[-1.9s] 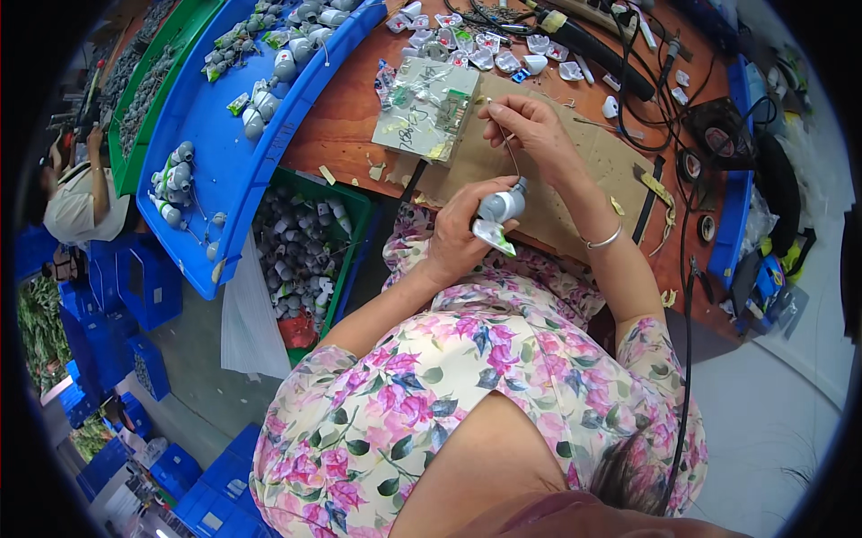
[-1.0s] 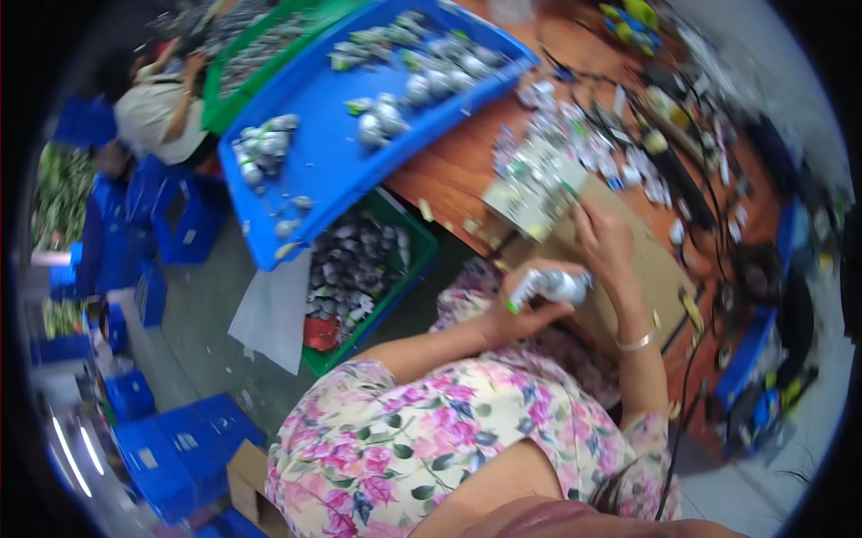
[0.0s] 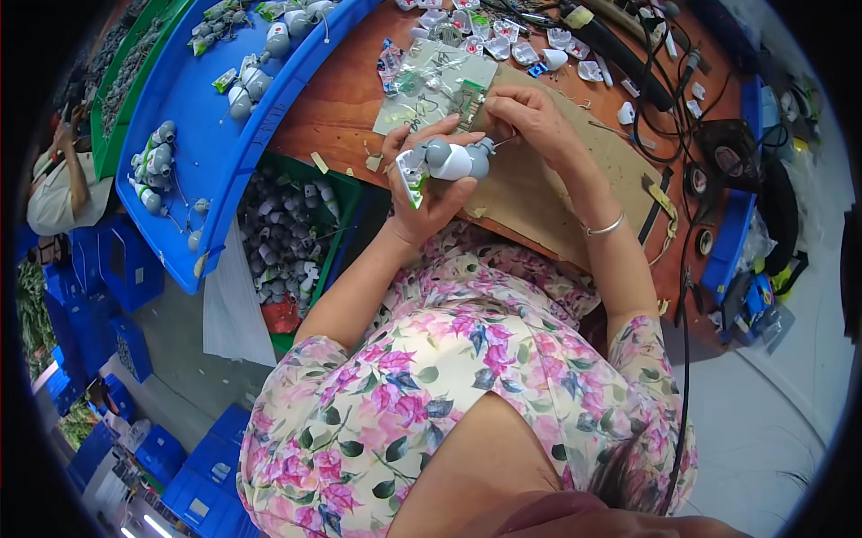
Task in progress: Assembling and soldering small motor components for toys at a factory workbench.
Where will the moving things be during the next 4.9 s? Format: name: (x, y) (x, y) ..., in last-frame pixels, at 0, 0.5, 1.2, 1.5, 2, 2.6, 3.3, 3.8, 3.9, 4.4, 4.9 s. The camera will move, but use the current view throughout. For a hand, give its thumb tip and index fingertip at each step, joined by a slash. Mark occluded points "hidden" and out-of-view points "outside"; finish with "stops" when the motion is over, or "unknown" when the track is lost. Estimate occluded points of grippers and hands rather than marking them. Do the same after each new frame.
gray toy figure with white-green head and wire: (453, 160) (448, 141) (439, 129) (439, 129) (428, 130) (431, 129) (438, 132) (447, 129) (446, 130) (426, 126) (461, 121)
plain white plastic shell half: (455, 163) (449, 144) (437, 131) (437, 129) (424, 128) (427, 127) (433, 129) (442, 128) (442, 129) (424, 123) (460, 120)
left hand: (485, 178)/(475, 143) (479, 163)/(470, 132) (452, 145)/(436, 105) (454, 143)/(446, 108) (436, 139)/(438, 99) (440, 140)/(430, 95) (446, 141)/(447, 105) (454, 143)/(451, 113) (457, 145)/(450, 109) (436, 137)/(435, 101) (482, 145)/(474, 107)
right hand: (493, 99)/(496, 125) (489, 94)/(490, 115) (486, 95)/(487, 111) (488, 95)/(488, 110) (510, 90)/(511, 108) (488, 98)/(491, 115) (489, 98)/(488, 114) (487, 94)/(484, 113) (487, 94)/(483, 113) (481, 100)/(482, 116) (599, 58)/(610, 34)

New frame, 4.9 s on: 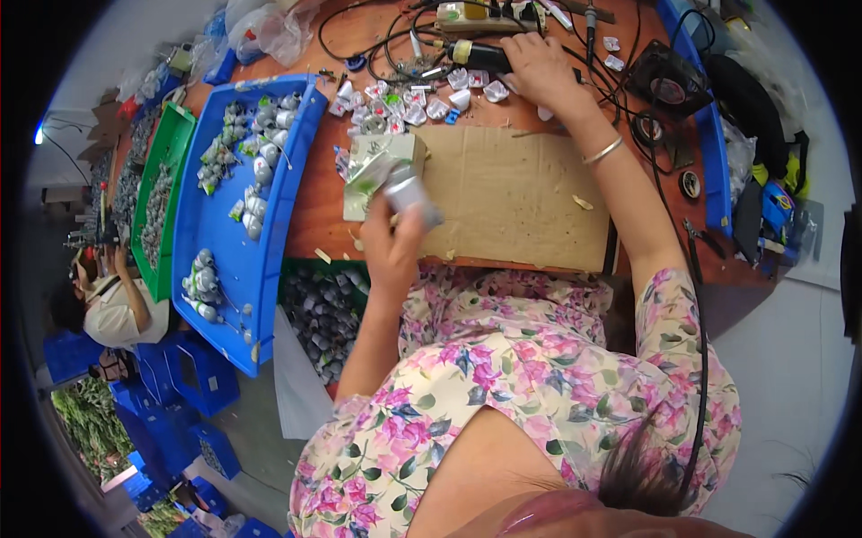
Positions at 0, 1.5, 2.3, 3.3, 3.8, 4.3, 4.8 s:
gray toy figure with white-green head and wire: (407, 194) (499, 202) (509, 197) (505, 191) (465, 166) (460, 171) (451, 176)
black electric screwdriver with yellow tape: (509, 61) (555, 142) (511, 166) (497, 57) (537, 72) stops
small blue-handled screwdriver: (536, 133) (536, 133) (536, 133) (536, 133) (536, 133) (505, 158) (528, 162)
plain white plastic shell half: (405, 194) hidden hidden hidden (466, 158) (460, 164) (452, 167)
left hand: (427, 206)/(415, 177) (513, 213)/(503, 186) (523, 209)/(505, 190) (503, 136)/(488, 116) (457, 167)/(473, 159) (452, 172)/(468, 158) (439, 173)/(458, 161)
right hand: (514, 73)/(508, 46) (584, 178)/(559, 94) (509, 189)/(541, 83) (493, 63)/(495, 32) (553, 123)/(548, 117) (516, 157)/(519, 150) (535, 165)/(539, 157)

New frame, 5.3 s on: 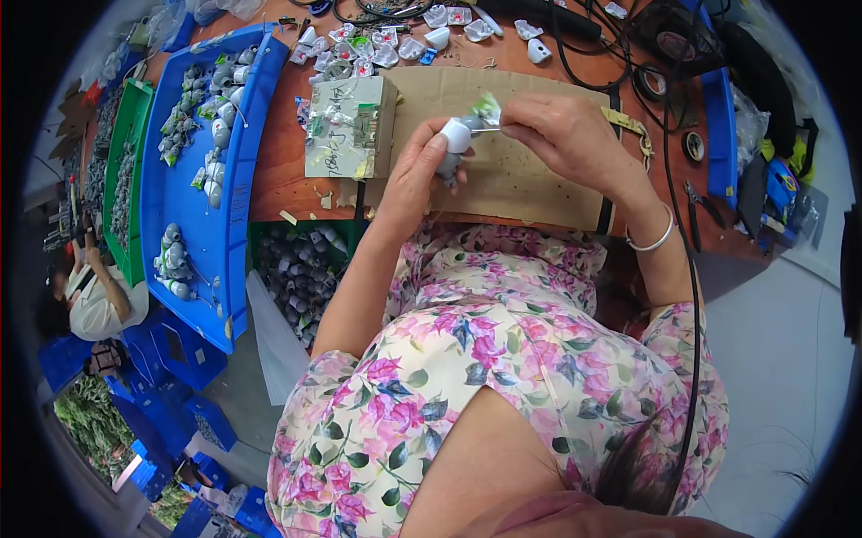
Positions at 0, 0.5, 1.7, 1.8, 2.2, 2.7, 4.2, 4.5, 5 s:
gray toy figure with white-green head and wire: (455, 139) (440, 102) (489, 126) (485, 129) (469, 129) (472, 134) (483, 134) (483, 134) (471, 129)
black electric screwdriver with yellow tape: (545, 13) (545, 13) outside outside (541, 46) (512, 62) outside (516, 16) (576, 46)
small blue-handled screwdriver: (498, 129) (493, 53) (507, 63) stops
plain white plastic shell half: (455, 134) (438, 97) (455, 60) stops
left hand: (448, 135)/(467, 126) (435, 110)/(447, 91) (483, 134)/(479, 119) (485, 136)/(480, 119) (477, 142)/(470, 117) (482, 144)/(475, 122) (471, 53)/(465, 47) (484, 108)/(461, 73) (478, 145)/(471, 114)
right hand: (519, 129)/(521, 122) (500, 58)/(504, 50) outside outside outside (509, 58)/outside outside (511, 24)/outside (494, 140)/(486, 109)

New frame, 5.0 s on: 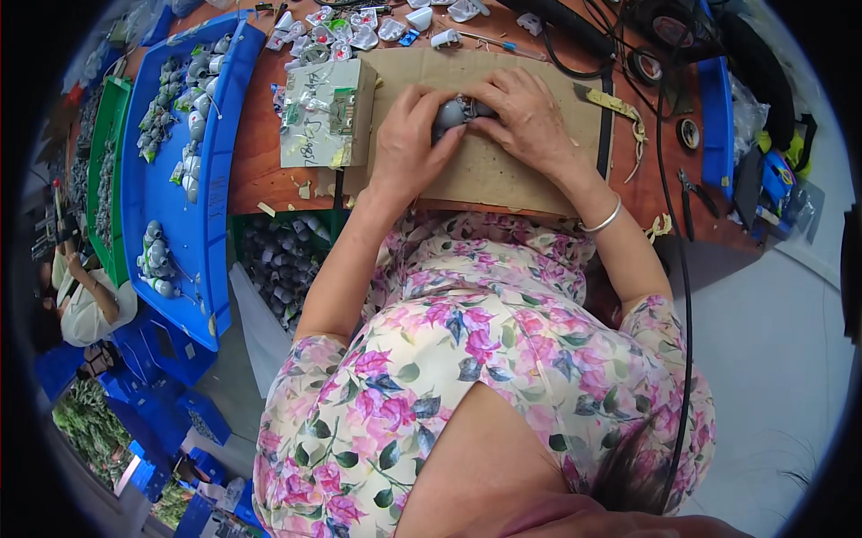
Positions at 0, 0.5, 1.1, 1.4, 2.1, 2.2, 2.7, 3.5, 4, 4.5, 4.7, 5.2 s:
gray toy figure with white-green head and wire: (458, 113) (451, 118) (456, 109) (451, 108) (462, 111) (466, 111) (484, 109) (477, 115) stops
small blue-handled screwdriver: (500, 43) (500, 43) (500, 43) (500, 43) (500, 43) (500, 43) (500, 43) (512, 101) (525, 91) (506, 92) (499, 96) (507, 84)
left hand: (465, 129)/(458, 97) (463, 131)/(453, 101) (466, 125)/(457, 99) (464, 125)/(450, 98) (467, 127)/(461, 96) (474, 123)/(469, 91) (482, 122)/(479, 93) (477, 127)/(465, 102) (477, 128)/(467, 103) (482, 125)/(472, 100) (480, 126)/(473, 97) (474, 119)/(467, 91)
right hand: (483, 124)/(474, 91) (477, 125)/(469, 96) (484, 120)/(475, 92) (479, 124)/(471, 96) (495, 111)/(497, 90) (495, 111)/(498, 90) (501, 111)/(508, 90) (531, 100)/(533, 92) (534, 98)/(536, 94) (525, 90)/(532, 84) (518, 89)/(524, 82) (524, 79)/(531, 71)

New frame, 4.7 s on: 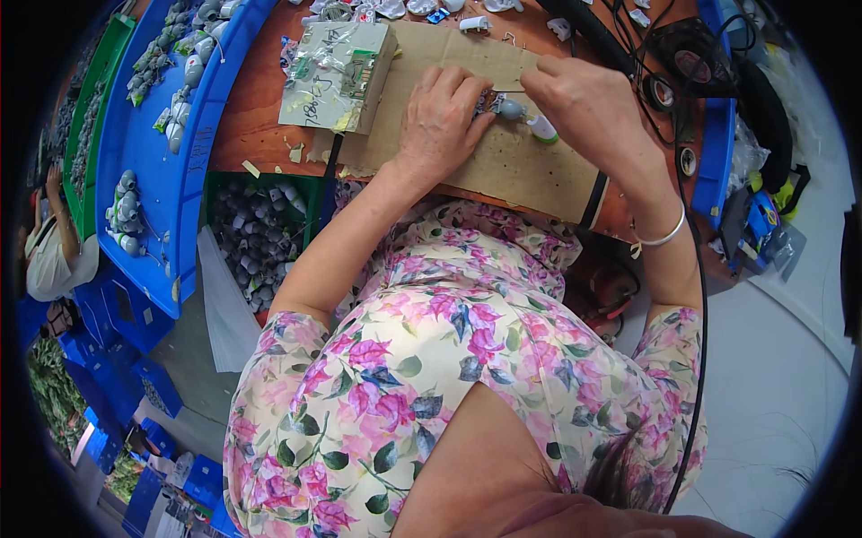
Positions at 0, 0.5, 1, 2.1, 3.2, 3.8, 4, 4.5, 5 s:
gray toy figure with white-green head and wire: (496, 106) (493, 104) (486, 111) (515, 144) (525, 115) (509, 132) (508, 131) (513, 126) (513, 121)
small blue-handled screwdriver: (521, 90) (531, 81) (555, 54) stops
white shell half with red button: (492, 101) (490, 94) (487, 89) (487, 89) (487, 89) (483, 86) (474, 55) stops
left hand: (493, 116)/(494, 86) (490, 108)/(490, 78) (478, 119)/(471, 102) (514, 144)/(521, 152) (530, 144)/(523, 146) (484, 102)/(494, 71) (482, 80)/(488, 46) (516, 136)/(519, 116) (524, 137)/(512, 137)
right hand: (542, 87)/(549, 82) (549, 79)/(557, 72) (538, 124)/(543, 104) (541, 123)/(544, 136) (539, 140)/(532, 144) stops

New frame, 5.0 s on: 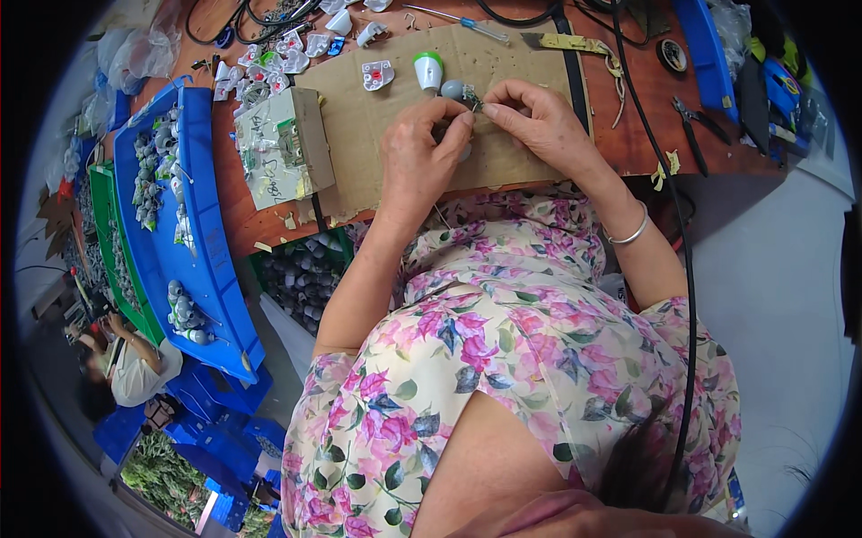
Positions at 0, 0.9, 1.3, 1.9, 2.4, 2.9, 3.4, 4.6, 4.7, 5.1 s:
gray toy figure with white-green head and wire: (461, 108) (472, 122) (474, 124) (477, 129) (479, 131) (479, 128) (479, 130) (446, 94) (441, 97) (440, 92)
black corded soldering iron: hidden hidden hidden hidden hidden hidden hidden outside (542, 4) (466, 45)
left hand: (476, 118)/(468, 123) (478, 109)/(475, 113) (477, 110)/(474, 115) (480, 114)/(477, 116) (482, 116)/(481, 119) (478, 111)/(477, 111) (483, 123)/(478, 120) (453, 119)/(448, 113) stops
right hand: (492, 110)/(493, 114) (494, 112)/(498, 115) (495, 114)/(496, 115) (495, 114)/(500, 116) (495, 112)/(497, 116) (496, 112)/(501, 114) (494, 113)/(496, 112) outside outside (458, 98)/(459, 66)

